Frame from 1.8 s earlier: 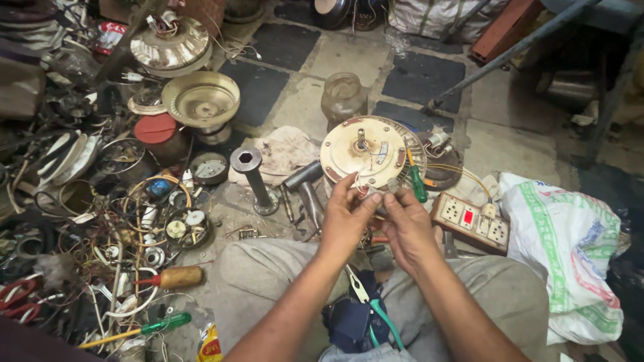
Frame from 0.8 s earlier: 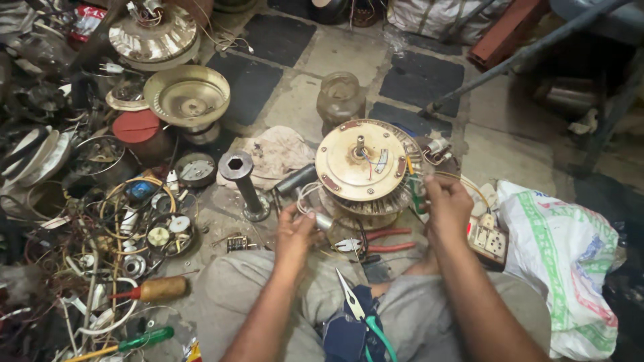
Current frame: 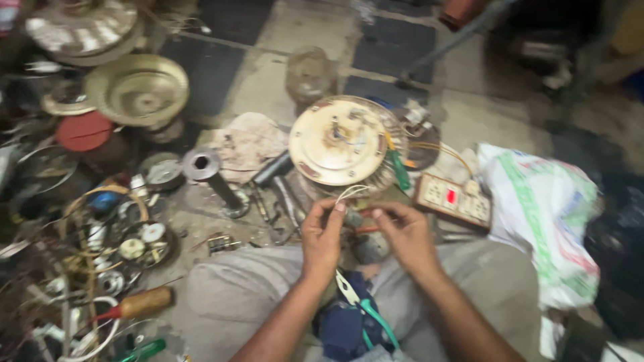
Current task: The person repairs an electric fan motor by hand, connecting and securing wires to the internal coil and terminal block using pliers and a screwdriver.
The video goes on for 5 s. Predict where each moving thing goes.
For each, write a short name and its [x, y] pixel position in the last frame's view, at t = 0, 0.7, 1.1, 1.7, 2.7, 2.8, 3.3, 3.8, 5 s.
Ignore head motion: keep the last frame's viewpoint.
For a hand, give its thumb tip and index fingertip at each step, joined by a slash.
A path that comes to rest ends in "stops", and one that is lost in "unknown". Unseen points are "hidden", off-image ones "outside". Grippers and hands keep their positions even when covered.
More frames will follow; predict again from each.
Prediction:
silver cylindrical capacitor with white wires: [351, 216] [433, 224] [441, 220] [429, 225] [427, 228] [427, 228] [426, 226] [427, 227] [407, 214]
small metal capacitor clamp bracket: [380, 130] [357, 106] stops
left hand: [341, 206]/[345, 206] [432, 192]/[429, 193] [427, 192]/[427, 194] [421, 192]/[420, 194] [429, 189]/[424, 193] [429, 191]/[424, 195] [423, 192]/[418, 195] [423, 192]/[419, 194] [406, 188]/[401, 186]
right hand: [378, 210]/[375, 202] [446, 191]/[442, 192] [450, 187]/[445, 190] [439, 194]/[438, 198] [437, 192]/[439, 195] [437, 192]/[439, 195] [440, 190]/[441, 193] [440, 191]/[440, 194] [499, 178]/[500, 182]

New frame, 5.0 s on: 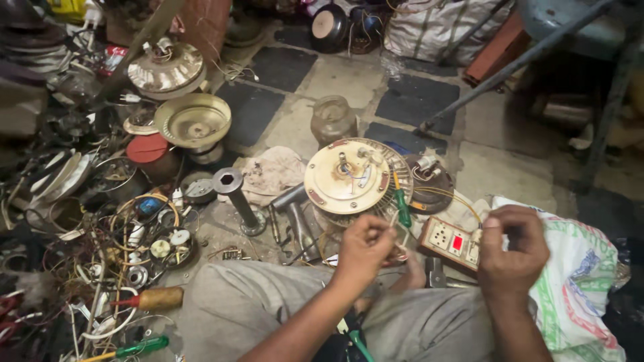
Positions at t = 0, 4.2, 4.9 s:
left hand: [395, 231]/[391, 228] [131, 124]/[136, 118] [306, 218]/[305, 204]

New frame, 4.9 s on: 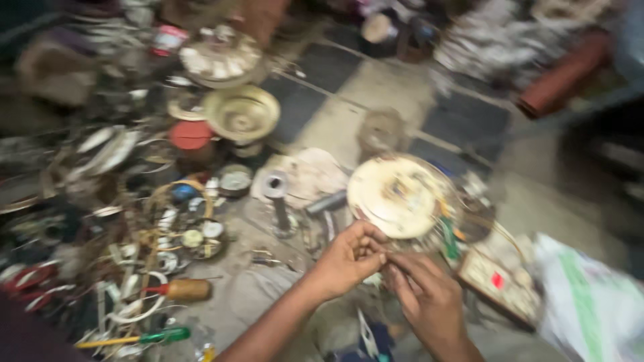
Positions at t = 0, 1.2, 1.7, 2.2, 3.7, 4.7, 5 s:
small metal capacitor clamp bracket: hidden hidden [443, 253] [444, 253] [442, 252] [404, 198] [400, 197]
cream round ceiling fan motor: [392, 197] [392, 197] [392, 197] [392, 197] [410, 206] [406, 205] [402, 202]
left hand: [382, 257]/[381, 240] [427, 237]/[432, 222] [422, 245]/[440, 240] [428, 252]/[440, 248] [416, 189]/[408, 179] [404, 183]/[406, 171] [386, 185]/[387, 174]
right hand: [397, 274]/[397, 258] [438, 254]/[441, 245] [451, 272]/[456, 264] [443, 269]/[447, 263] [450, 265]/[458, 251] [408, 209]/[415, 196] [406, 206]/[413, 192]

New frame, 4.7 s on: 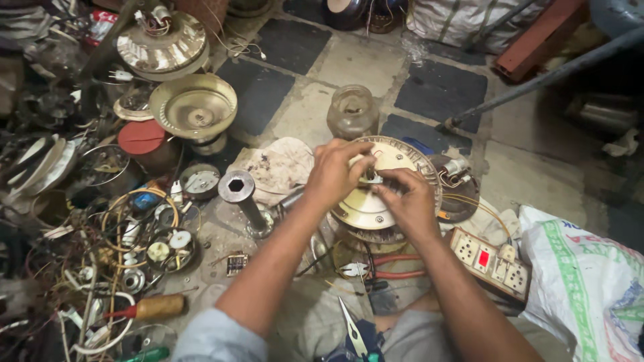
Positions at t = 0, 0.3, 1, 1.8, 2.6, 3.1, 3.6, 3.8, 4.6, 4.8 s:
dark green screwdriver with bare steel shaft: hidden hidden hidden hidden hidden hidden hidden hidden [394, 283] [411, 252]
left hand: [369, 162]/[369, 149] [348, 166]/[349, 154] [362, 181]/[367, 160] [373, 184]/[375, 161] [371, 180]/[373, 158] [368, 183]/[369, 158] stops
right hand: [375, 190]/[381, 175] [373, 187]/[379, 171] [372, 183]/[384, 170] [384, 184]/[389, 187] [381, 179]/[387, 182] [376, 181]/[380, 183] [389, 191]/[393, 189] [414, 263]/[419, 261] [395, 291]/[398, 283] [406, 252]/[409, 232]

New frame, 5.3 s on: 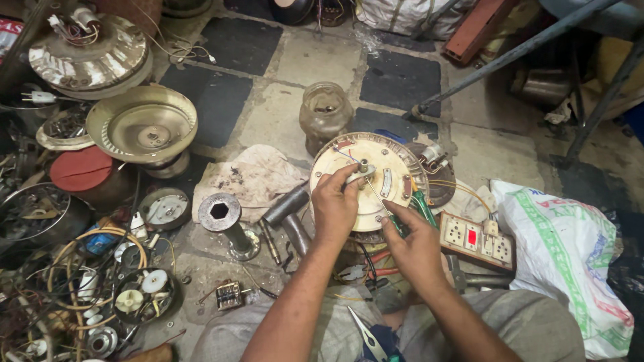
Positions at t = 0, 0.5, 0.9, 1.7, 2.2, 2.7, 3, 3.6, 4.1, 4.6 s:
dark green screwdriver with bare steel shaft: [393, 220] [387, 214] [391, 218] [388, 214] [389, 211] [389, 211] [389, 211] [390, 210] stops
right hand: [385, 221]/[387, 203] [388, 208]/[381, 209] [390, 208]/[387, 209] [381, 215]/[381, 208] [388, 210]/[386, 211] [388, 208]/[387, 213] [389, 208]/[389, 210] [389, 205]/[389, 208] [383, 208]/[385, 204] [382, 207]/[377, 190]

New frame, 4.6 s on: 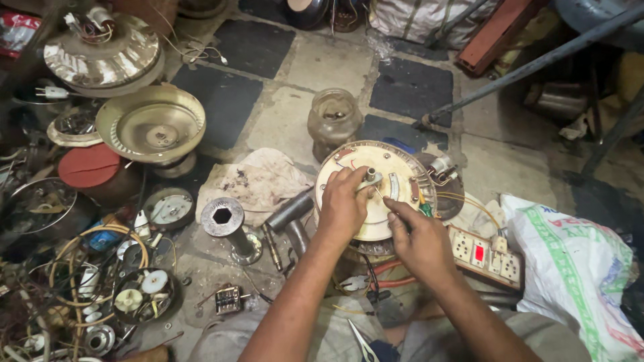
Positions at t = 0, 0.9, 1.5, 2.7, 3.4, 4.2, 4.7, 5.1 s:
silver cylindrical capacitor with white wires: hidden hidden hidden [424, 248] [446, 187] [396, 170] [388, 167] [387, 171]
small metal capacitor clamp bracket: [369, 181] [369, 180] [373, 184] [375, 183] [373, 180] [383, 178] [378, 179] [387, 185]
cream round ceiling fan motor: [367, 192] [367, 192] [378, 193] [382, 194] [375, 193] [379, 189] [381, 192] [391, 199]
dark green screwdriver with bare steel shaft: [396, 215] [391, 210] [445, 308] hidden hidden hidden hidden hidden
left hand: [369, 192]/[367, 168] [368, 192]/[366, 169] [355, 182]/[358, 161] [369, 198]/[365, 173] [370, 187]/[369, 166] [369, 189]/[379, 161] [374, 188]/[371, 172] [380, 191]/[378, 174]
right hand: [389, 217]/[385, 199] [386, 209]/[382, 200] [438, 285]/[425, 279] [415, 251]/[435, 229] [452, 190]/[454, 175] [395, 176]/[402, 174] [429, 191]/[423, 203] [426, 251]/[430, 237]

